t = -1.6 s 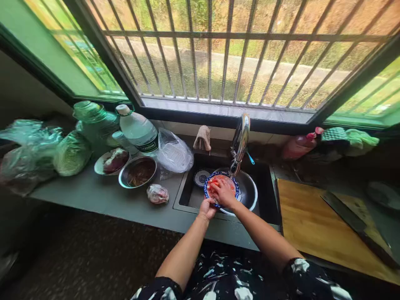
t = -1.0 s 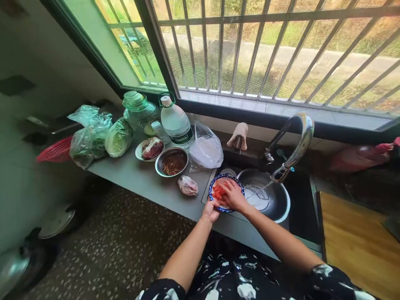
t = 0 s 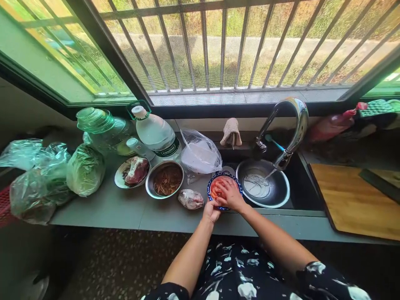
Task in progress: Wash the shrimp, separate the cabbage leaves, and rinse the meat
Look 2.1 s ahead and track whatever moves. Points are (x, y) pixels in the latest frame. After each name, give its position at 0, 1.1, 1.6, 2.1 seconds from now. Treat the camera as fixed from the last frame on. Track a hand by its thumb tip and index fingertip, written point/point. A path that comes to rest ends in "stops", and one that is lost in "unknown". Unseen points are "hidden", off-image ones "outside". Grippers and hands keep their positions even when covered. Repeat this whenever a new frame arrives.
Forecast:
blue-patterned plate of shrimp: (224, 191) (217, 194) (217, 193) (215, 191)
left hand: (219, 205)/(216, 192) (216, 205)/(207, 190) (216, 204)/(206, 189) (221, 201)/(209, 187)
right hand: (218, 196)/(218, 184) (214, 190)/(215, 181) (209, 195)/(214, 180) (213, 191)/(214, 180)

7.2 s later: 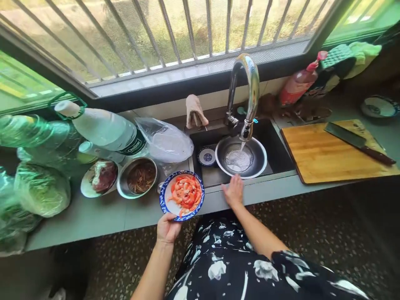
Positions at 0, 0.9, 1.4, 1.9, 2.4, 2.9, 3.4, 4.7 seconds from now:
blue-patterned plate of shrimp: (182, 195) (172, 215) (169, 230) (171, 224) (172, 220) (192, 192) (199, 186) outside
left hand: (176, 214)/(175, 195) (165, 244)/(160, 219) (167, 260)/(160, 232) (166, 253)/(159, 226) (167, 247)/(165, 220) (181, 218)/(181, 194) (189, 207)/(185, 185) unknown
right hand: (226, 184)/(235, 175) (198, 187)/(198, 187) (203, 178)/(203, 177) unknown

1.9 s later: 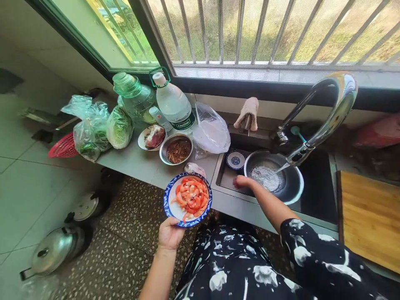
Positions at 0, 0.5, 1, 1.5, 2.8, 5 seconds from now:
blue-patterned plate of shrimp: (188, 199) (189, 197) (213, 184) (223, 183) hidden hidden
left hand: (177, 219)/(178, 195) (179, 215)/(183, 193) (197, 200)/(204, 180) (209, 194)/(211, 175) unknown

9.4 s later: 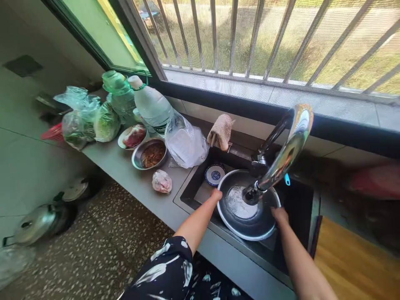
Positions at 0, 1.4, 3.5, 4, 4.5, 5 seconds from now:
large steel basin: (248, 205) (189, 237) hidden (91, 152) stops
red plastic colander: (53, 133) (53, 133) (53, 133) (50, 130) (70, 134) (67, 136)
plastic bag of green vegetables: (78, 127) (78, 127) (73, 123) (75, 128) (88, 127) (90, 126)
right hand: (273, 205)/(275, 207) (206, 232)/(213, 236) unknown

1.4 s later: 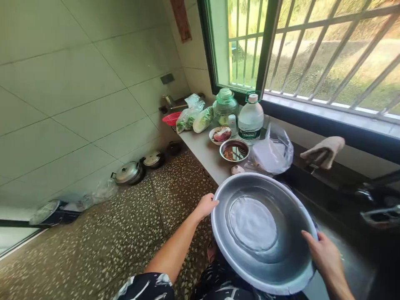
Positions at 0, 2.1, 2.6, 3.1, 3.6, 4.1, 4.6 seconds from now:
large steel basin: (262, 231) hidden (191, 136) stops
plastic bag of green vegetables: (186, 119) (184, 115) (178, 115) (184, 117) (184, 116) (186, 117) (182, 114)
left hand: (217, 202)/(216, 203) (180, 115)/(181, 110) (175, 114)/(177, 113) (165, 122)/(166, 122) (162, 122)/(163, 121) (167, 119)/(168, 118) (167, 111)/(168, 110)

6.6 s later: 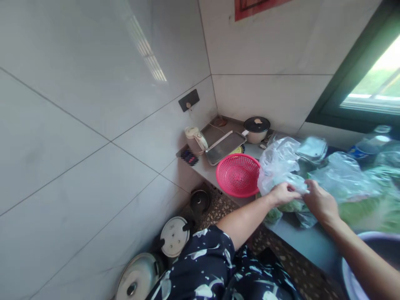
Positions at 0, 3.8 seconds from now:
plastic bag of green vegetables: (284, 182) (305, 186)
left hand: (303, 197)/(295, 190) (321, 191)/(335, 177)

